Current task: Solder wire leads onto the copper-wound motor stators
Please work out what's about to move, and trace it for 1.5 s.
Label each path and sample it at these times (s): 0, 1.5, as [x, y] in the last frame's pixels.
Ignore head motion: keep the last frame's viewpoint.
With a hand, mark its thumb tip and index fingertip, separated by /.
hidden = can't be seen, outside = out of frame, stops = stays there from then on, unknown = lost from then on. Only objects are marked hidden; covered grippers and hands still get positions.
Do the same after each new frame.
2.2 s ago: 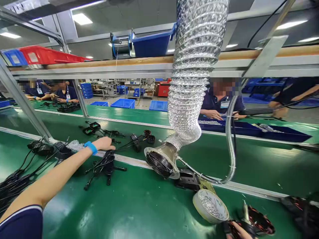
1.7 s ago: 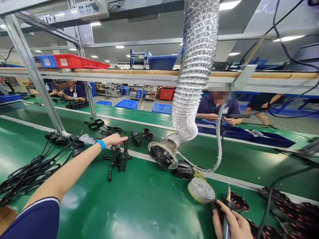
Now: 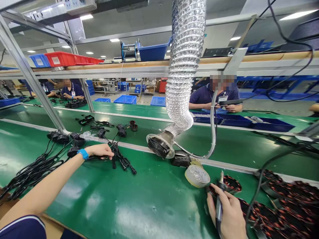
left hand: [116, 156]/[110, 161] [111, 144]/[107, 149]

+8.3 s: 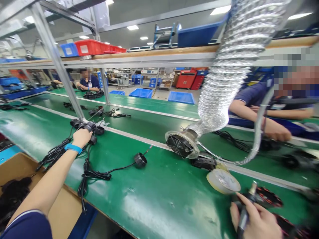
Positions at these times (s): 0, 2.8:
soldering iron: [246, 210] [202, 205]
copper-wound stator: [240, 209] [195, 195]
black motor housing with cord: [91, 139] [137, 143]
left hand: [92, 132]/[85, 134] [139, 138]/[136, 139]
right hand: [230, 202]/[233, 195] [193, 200]/[198, 187]

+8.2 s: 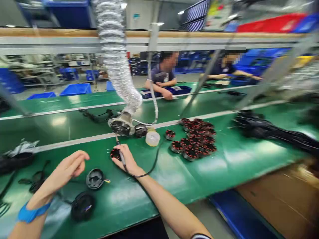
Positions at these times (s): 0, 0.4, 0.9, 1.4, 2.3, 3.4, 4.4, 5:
soldering iron: [122, 155] [121, 159] [113, 159] [112, 157] [111, 159] [126, 153] [122, 155] [114, 157]
copper-wound stator: [116, 155] [114, 156] [107, 160] [110, 159] hidden [109, 159] [107, 160] [106, 161]
black motor housing with cord: [95, 179] [92, 185] [95, 172] [95, 175] [94, 183] [92, 176] stops
right hand: [113, 160]/[114, 148] [113, 160]/[113, 150] [106, 161]/[104, 151] [104, 158]/[104, 150] [103, 160]/[101, 151] [116, 150]/[112, 152] [113, 152]/[111, 154] [107, 152]/[104, 150]

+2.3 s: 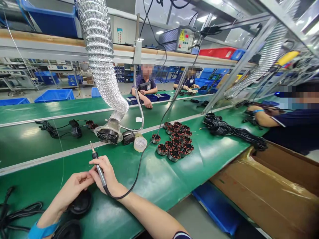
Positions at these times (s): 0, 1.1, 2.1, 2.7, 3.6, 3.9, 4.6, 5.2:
soldering iron: [100, 171] [115, 162] [112, 164] [103, 168] [94, 172] [99, 170] [111, 168] [110, 172]
copper-wound stator: hidden [98, 171] [95, 173] [94, 174] stops
black motor housing with cord: [80, 202] [77, 194] [78, 192] [79, 193] [77, 192] [77, 193] stops
left hand: [96, 178]/[91, 187] [87, 169]/[85, 174] [86, 169]/[86, 173] [86, 170]/[86, 174] [86, 171]/[84, 177] stops
right hand: [91, 174]/[88, 164] [104, 160]/[101, 163] [102, 162]/[99, 165] [95, 164]/[91, 162] [90, 170]/[82, 166] [92, 170]/[87, 163] [101, 166]/[98, 167] [100, 170]/[96, 174]

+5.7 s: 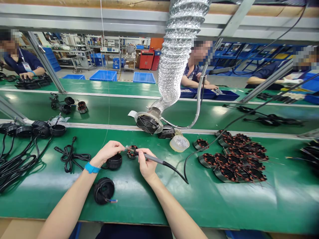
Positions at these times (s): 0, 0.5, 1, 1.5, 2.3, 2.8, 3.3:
soldering iron: [151, 157] [151, 157] [142, 155] [132, 152] [135, 154] [140, 156] [139, 156]
right hand: [140, 151]/[136, 152] [141, 151]/[137, 152] [135, 149]/[132, 145] [129, 149]/[124, 141] [131, 154]/[128, 146] [131, 156]/[134, 144] [130, 153]/[134, 143]

